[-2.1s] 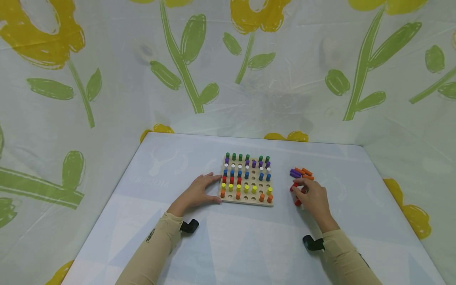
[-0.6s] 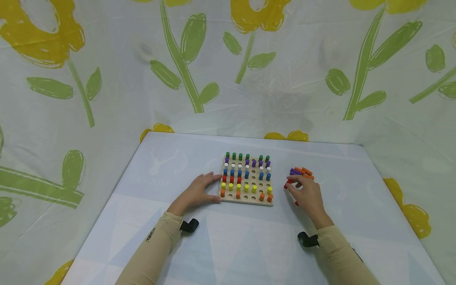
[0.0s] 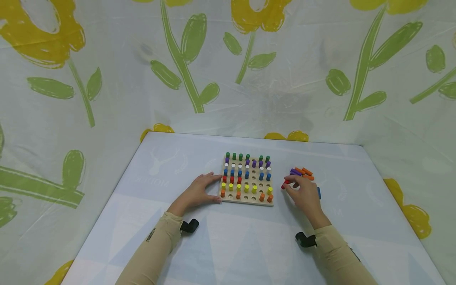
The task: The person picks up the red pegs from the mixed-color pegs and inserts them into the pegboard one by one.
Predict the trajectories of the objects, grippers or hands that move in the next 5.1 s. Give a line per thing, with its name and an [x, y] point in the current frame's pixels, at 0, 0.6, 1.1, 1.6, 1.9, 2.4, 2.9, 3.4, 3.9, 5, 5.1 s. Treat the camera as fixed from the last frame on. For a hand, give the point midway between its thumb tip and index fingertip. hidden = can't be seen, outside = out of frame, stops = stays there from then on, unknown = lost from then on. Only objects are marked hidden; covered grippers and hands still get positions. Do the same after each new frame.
red wooden peg: [285, 184] [282, 184] [280, 183] [278, 182] [276, 182] [275, 180] [271, 179] [267, 179] [265, 179] [257, 177] [256, 177]
right hand: [284, 183] [281, 182] [279, 182] [276, 181] [275, 181] [271, 180] [269, 180] [263, 179] [261, 179] [253, 179] [252, 179]

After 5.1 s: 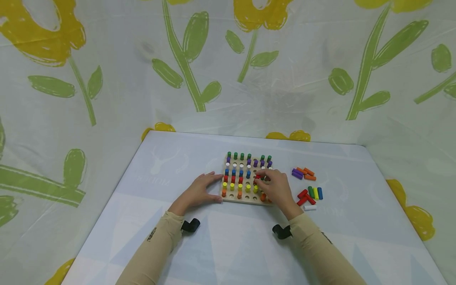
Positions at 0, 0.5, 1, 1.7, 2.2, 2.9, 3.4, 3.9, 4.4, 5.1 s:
red wooden peg: [258, 177] [255, 176] [252, 177] [250, 177] [250, 178] stops

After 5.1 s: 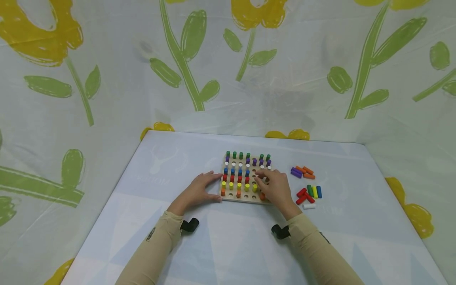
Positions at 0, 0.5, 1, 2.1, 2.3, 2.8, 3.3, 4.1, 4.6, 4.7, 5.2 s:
right hand: [254, 178] [256, 178] [258, 178] [263, 178] [264, 179] [268, 179] [271, 180] [275, 182] [277, 182] stops

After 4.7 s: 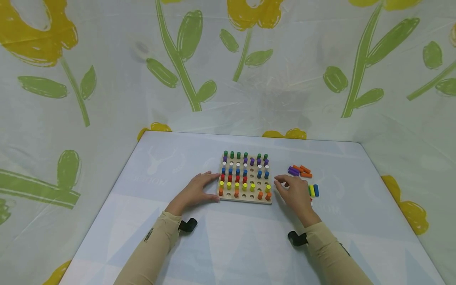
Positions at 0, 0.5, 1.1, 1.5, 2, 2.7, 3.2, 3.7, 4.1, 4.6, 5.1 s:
right hand: [275, 181] [277, 182] [280, 183] [282, 184] [285, 185] [289, 186] [293, 186] [296, 187] stops

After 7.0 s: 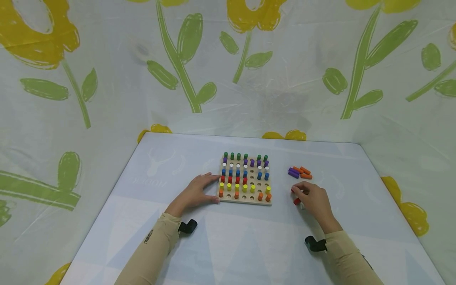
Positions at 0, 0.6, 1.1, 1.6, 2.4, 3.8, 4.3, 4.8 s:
red wooden peg: [294, 190] [294, 190] [295, 189] [295, 189] [295, 188] [288, 185] [284, 183] [281, 184]
right hand: [292, 190] [295, 187] [294, 189] [294, 189] [294, 189] [287, 184] [283, 183] [279, 182]

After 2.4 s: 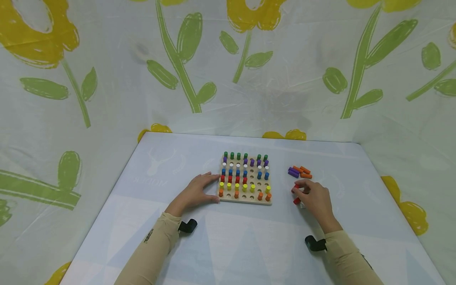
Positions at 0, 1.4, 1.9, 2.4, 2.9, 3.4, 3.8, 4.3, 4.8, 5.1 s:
red wooden peg: [295, 188] [288, 184] [284, 183] [281, 183] [278, 182] [275, 182] [273, 180] [270, 179] [267, 179] [265, 179]
right hand: [294, 188] [287, 184] [283, 183] [279, 182] [276, 182] [273, 181] [270, 180] [267, 180] [264, 180] [262, 179]

